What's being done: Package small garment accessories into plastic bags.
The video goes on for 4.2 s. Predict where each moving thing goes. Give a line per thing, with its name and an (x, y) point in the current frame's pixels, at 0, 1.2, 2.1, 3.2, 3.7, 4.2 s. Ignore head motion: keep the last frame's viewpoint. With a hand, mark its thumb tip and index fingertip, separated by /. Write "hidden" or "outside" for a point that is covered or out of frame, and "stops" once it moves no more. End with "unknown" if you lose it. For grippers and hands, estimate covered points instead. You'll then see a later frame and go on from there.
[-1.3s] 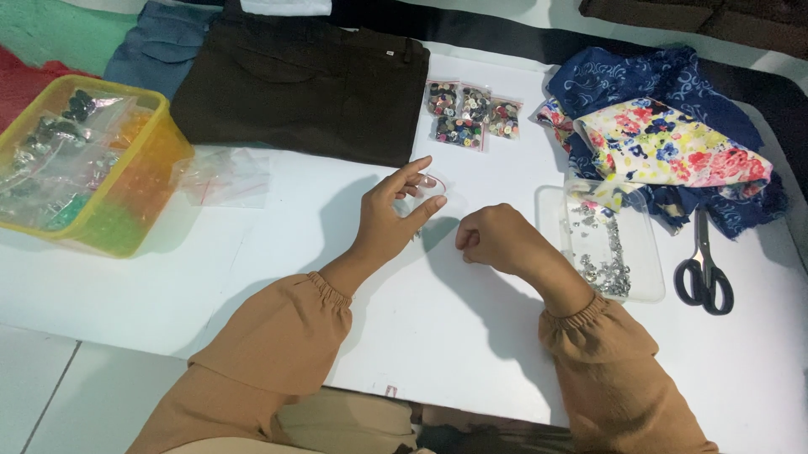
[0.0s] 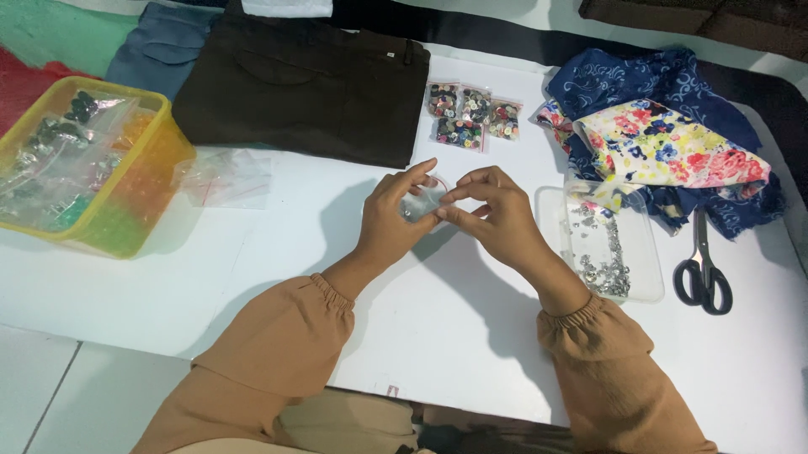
small clear zip bag with metal fasteners: (424, 202) (145, 163) hidden hidden hidden hidden
left hand: (440, 214)/(433, 163) (103, 144)/(94, 142) (57, 114)/(23, 74) (583, 275)/(589, 268) (572, 256)/(578, 259) (575, 251)/(580, 256)
right hand: (441, 210)/(446, 198) (181, 174)/(176, 141) (128, 146)/(110, 134) (623, 260)/(605, 248) (610, 271)/(596, 261) (611, 258)/(603, 246)

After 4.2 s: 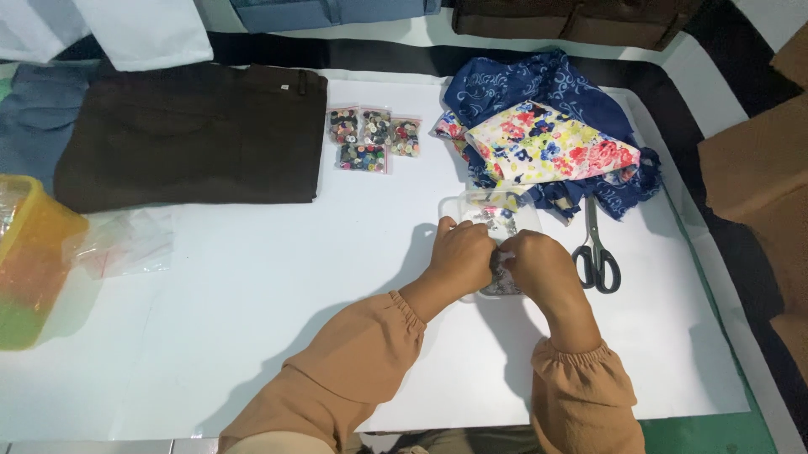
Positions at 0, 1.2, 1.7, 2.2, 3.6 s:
small metal hook fastener: hidden (504, 239) (489, 228) (369, 246) (367, 256)
left hand: (479, 258)/(485, 261) (495, 247)/(499, 243) (479, 230)/(481, 229) (358, 252)/(362, 245) (465, 275)/(470, 266)
right hand: (511, 259)/(504, 248) (512, 246)/(509, 235) (495, 236)/(499, 225) (380, 257)/(379, 249) (512, 246)/(501, 236)

